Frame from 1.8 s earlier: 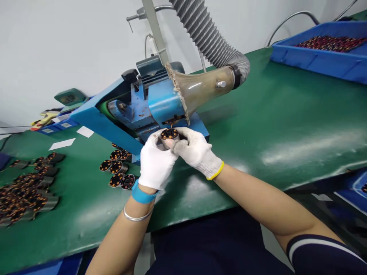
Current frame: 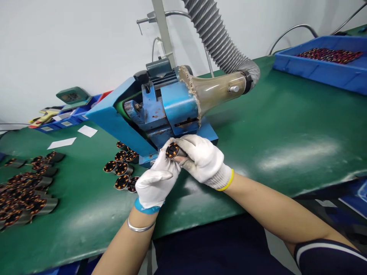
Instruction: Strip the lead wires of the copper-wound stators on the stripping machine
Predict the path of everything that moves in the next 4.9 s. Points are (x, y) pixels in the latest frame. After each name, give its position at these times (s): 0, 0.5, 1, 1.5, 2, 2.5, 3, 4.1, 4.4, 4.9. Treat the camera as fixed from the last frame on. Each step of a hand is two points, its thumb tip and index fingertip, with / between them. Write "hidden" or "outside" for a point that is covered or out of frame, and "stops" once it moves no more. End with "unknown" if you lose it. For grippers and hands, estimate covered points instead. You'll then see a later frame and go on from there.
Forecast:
copper-wound stator: (174, 151) (182, 156) (182, 140) (187, 134) (190, 133) (163, 158) (172, 163) (168, 158) stops
left hand: (171, 167)/(180, 138) (195, 161)/(177, 145) (190, 145)/(174, 131) (196, 140)/(179, 127) (200, 138)/(182, 127) (183, 158)/(164, 150) (189, 168)/(179, 146) (176, 165)/(166, 148) (175, 166)/(166, 148) (173, 166)/(163, 150)
right hand: (175, 158)/(172, 140) (198, 122)/(196, 133) (176, 149)/(180, 127) (180, 138)/(185, 126) (184, 138)/(185, 125) (170, 184)/(174, 144) (182, 166)/(160, 152) (178, 167)/(171, 152) (178, 166)/(180, 168) (180, 166)/(181, 163)

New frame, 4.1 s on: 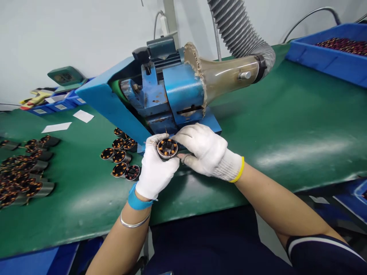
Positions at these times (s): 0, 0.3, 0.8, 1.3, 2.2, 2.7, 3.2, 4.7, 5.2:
copper-wound stator: (167, 148) (167, 150) (166, 151) (169, 153) (186, 122) (188, 121) (147, 198) hidden hidden
copper-wound stator: (120, 170) (120, 170) (120, 170) (120, 170) (120, 170) (120, 170) (120, 170) (180, 131) (186, 122)
left hand: (175, 156)/(166, 137) (174, 157)/(166, 138) (173, 156)/(162, 139) (179, 156)/(166, 143) (196, 126)/(185, 117) (199, 125)/(186, 116) (164, 196)/(147, 184) (194, 135)/(179, 127) (199, 128)/(185, 121)
right hand: (178, 158)/(171, 142) (178, 156)/(180, 158) (180, 156)/(181, 153) (192, 132)/(193, 142) (188, 124)/(184, 116) (190, 123)/(186, 115) (163, 192)/(163, 165) (179, 137)/(181, 122) (188, 126)/(186, 117)

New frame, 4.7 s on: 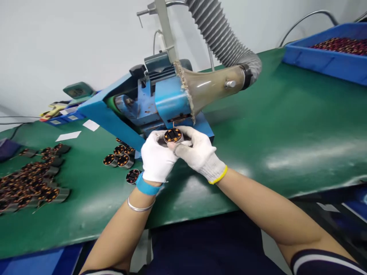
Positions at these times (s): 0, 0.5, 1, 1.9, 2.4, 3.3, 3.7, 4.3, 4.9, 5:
copper-wound stator: (174, 137) (179, 128) (169, 151) (169, 154) (169, 152) (164, 158) (160, 156) (166, 158) (173, 142) (174, 140)
left hand: (184, 141)/(170, 134) (189, 134)/(176, 129) (184, 152)/(163, 143) (174, 174)/(173, 141) (174, 161)/(170, 143) (167, 163)/(159, 146) (166, 159)/(154, 143) (179, 156)/(162, 145) (189, 146)/(173, 132) (190, 143)/(174, 130)
right hand: (168, 144)/(172, 129) (176, 134)/(176, 125) (163, 163)/(166, 140) (168, 160)/(160, 155) (169, 159)/(162, 137) (171, 161)/(168, 150) (179, 135)/(181, 141) (181, 132)/(184, 136) (173, 135)/(177, 129) (174, 137)/(174, 132)

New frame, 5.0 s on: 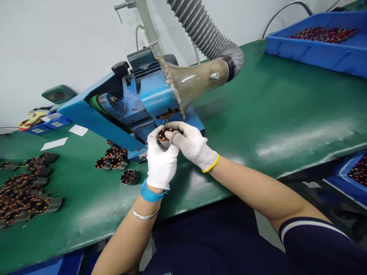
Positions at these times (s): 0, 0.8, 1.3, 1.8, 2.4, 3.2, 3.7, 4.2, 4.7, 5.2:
copper-wound stator: (166, 136) (164, 125) (167, 124) (160, 145) (151, 147) (162, 140) (167, 126) (170, 123) (160, 151) (73, 202)
left hand: (181, 136)/(164, 126) (177, 127)/(165, 119) (181, 125)/(166, 118) (176, 146)/(156, 136) (167, 149)/(149, 138) (170, 142)/(153, 134) (169, 128)/(158, 123) (173, 127)/(160, 123) (173, 151)/(154, 143) (92, 202)/(79, 216)
right hand: (164, 133)/(164, 127) (168, 125)/(163, 119) (171, 124)/(166, 118) (158, 149)/(160, 132) (167, 142)/(161, 141) (159, 146)/(161, 127) (158, 129)/(161, 121) (160, 126)/(162, 121) (151, 162)/(157, 137) (148, 171)/(148, 157)

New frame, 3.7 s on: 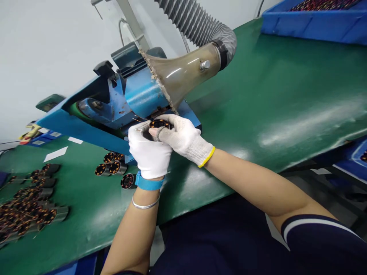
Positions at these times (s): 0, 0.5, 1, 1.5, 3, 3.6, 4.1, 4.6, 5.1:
copper-wound stator: (160, 127) (162, 123) (154, 155) (77, 212) (59, 196) stops
dark red copper-wound stator: (128, 182) (128, 182) (128, 182) (128, 182) (165, 122) (164, 126) (148, 154) (160, 141) (165, 123)
left hand: (162, 128)/(149, 125) (165, 127)/(151, 125) (168, 153)/(146, 146) (96, 210)/(85, 223) (172, 123)/(166, 122) (172, 133)/(160, 126) (139, 160)/(145, 149) (168, 148)/(155, 133) (171, 128)/(161, 121)
right hand: (149, 131)/(152, 122) (151, 128)/(153, 122) (144, 167)/(150, 140) (142, 178)/(141, 163) (159, 122)/(161, 119) (155, 133)/(161, 121) (149, 175)/(145, 142) (153, 151)/(158, 131) (158, 135)/(164, 114)

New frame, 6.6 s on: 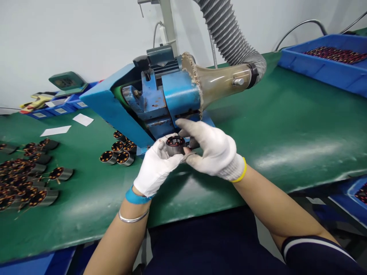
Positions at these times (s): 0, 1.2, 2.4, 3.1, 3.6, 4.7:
dark red copper-wound stator: (175, 144) (174, 152) hidden (186, 126) (187, 126) (174, 145)
left hand: (188, 152)/(178, 136) (176, 158)/(173, 139) unknown
right hand: (189, 148)/(175, 120) (185, 142)/(192, 150) (200, 117)/(201, 125) (183, 126)/(180, 120) (183, 126)/(182, 119) (187, 142)/(177, 131)

